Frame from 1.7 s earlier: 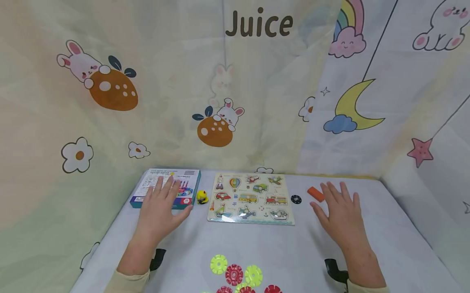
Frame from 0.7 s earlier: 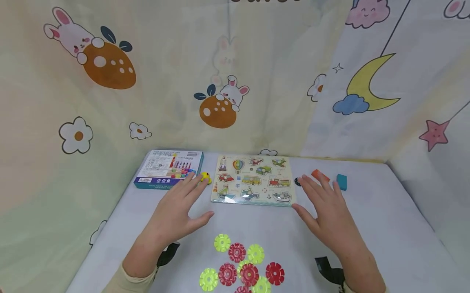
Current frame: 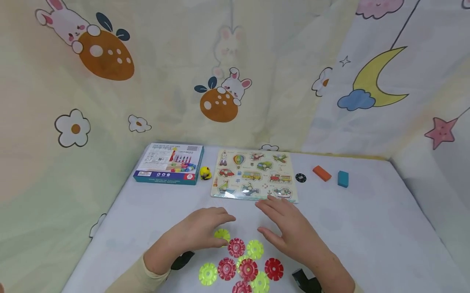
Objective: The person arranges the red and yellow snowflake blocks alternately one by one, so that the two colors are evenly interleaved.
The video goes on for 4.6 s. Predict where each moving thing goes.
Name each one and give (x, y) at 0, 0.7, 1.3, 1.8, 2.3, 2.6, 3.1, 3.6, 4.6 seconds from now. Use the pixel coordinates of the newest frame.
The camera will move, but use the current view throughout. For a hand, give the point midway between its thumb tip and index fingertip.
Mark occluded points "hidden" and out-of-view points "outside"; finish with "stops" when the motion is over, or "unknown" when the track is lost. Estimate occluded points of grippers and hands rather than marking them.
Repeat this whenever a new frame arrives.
yellow snowflake block: (222, 236) (223, 237) (224, 239) (221, 240) (220, 243) (220, 248) (220, 250) (220, 250) (185, 205)
left hand: (233, 234) (226, 241) (231, 244) (226, 244) (226, 247) (226, 250) (227, 257) (226, 258) (189, 210)
right hand: (258, 219) (235, 249) (236, 252) (236, 247) (238, 252) stops

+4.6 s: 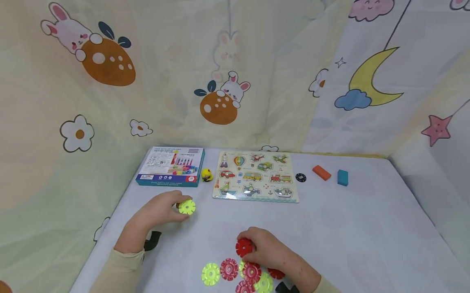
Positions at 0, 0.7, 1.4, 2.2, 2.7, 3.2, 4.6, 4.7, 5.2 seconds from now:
yellow snowflake block: (187, 207) (176, 216) (177, 215) (178, 215) stops
red snowflake block: (245, 247) (244, 248) (233, 220) (193, 211) (192, 216) stops
yellow snowflake block: (211, 273) (211, 273) (211, 273) (211, 273) (211, 273) (211, 273) (210, 273) (209, 274) (210, 256)
left hand: (192, 211) (180, 218) (181, 218) (182, 217) (182, 217) (189, 215) (195, 217) stops
right hand: (240, 253) (240, 254) (228, 224) (191, 215) (193, 218) (196, 219) (212, 281) (211, 281) (203, 256)

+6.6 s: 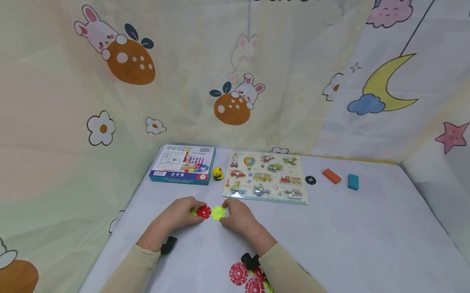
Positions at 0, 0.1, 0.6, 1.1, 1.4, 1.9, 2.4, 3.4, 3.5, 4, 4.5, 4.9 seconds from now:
red snowflake block: hidden hidden hidden (261, 269) (261, 269) (262, 270) (263, 273) (239, 213) (238, 215) (234, 214) stops
left hand: (206, 215) (207, 215) (218, 216) (218, 215) (218, 215) (218, 215) (218, 215) (218, 216) (219, 216) (218, 216) (230, 215) (236, 218)
right hand: (222, 215) (222, 216) (222, 216) (233, 217) (250, 231) (260, 274) (262, 272) (239, 215) stops

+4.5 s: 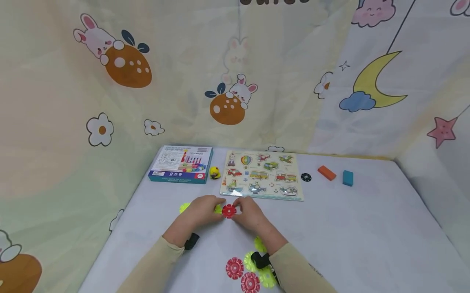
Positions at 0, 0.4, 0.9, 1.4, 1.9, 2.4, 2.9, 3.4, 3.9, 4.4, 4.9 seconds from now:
yellow snowflake block: (261, 243) (261, 243) (261, 243) (263, 242) (260, 245) (257, 207) (245, 212) stops
left hand: (227, 212) (232, 215) (232, 213) (232, 215) (232, 214) (232, 215) (233, 214) (231, 214) (241, 211) (243, 214) (244, 214)
right hand: (234, 214) (236, 213) (254, 230) (263, 247) (262, 246) (255, 208) (245, 212) (248, 214) (247, 214) (248, 215) (272, 247)

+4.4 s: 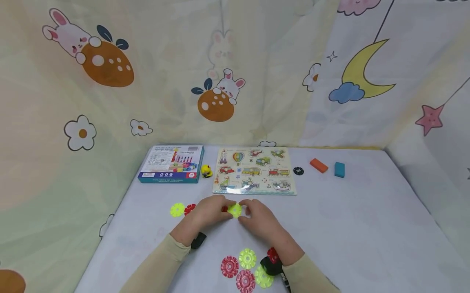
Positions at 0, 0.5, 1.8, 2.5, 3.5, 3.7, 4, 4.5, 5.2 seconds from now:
red snowflake block: (274, 256) (274, 256) (261, 212) (249, 210) stops
yellow snowflake block: (248, 259) (248, 259) (248, 259) (248, 259) (248, 259) (248, 259) (248, 258) (249, 253) (267, 205)
left hand: (236, 213) (237, 212) (236, 213) (237, 214) (250, 214) stops
right hand: (241, 213) (266, 245) (260, 213) (254, 211) (247, 235) (243, 261) (246, 264) (247, 256) (266, 207)

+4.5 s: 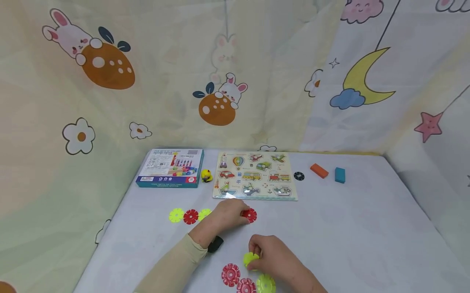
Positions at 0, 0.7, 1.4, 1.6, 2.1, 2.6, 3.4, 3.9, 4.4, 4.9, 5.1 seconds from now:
yellow snowflake block: (251, 260) (269, 211) (265, 214) (266, 213) (263, 213) (265, 215) (265, 215) (265, 215) (265, 215) (265, 215) hidden
red snowflake block: (231, 275) (231, 275) (231, 275) (231, 275) (231, 275) (231, 275) (237, 266) (281, 210) (281, 215) stops
left hand: (251, 219) (252, 220) (255, 221) (263, 218) (269, 218) (268, 215) (268, 216) (268, 218) (268, 219) (277, 217) (282, 218)
right hand: (250, 263) (267, 212) (269, 216) (269, 216) (265, 226) (235, 275) (237, 267) (281, 210) (282, 215) stops

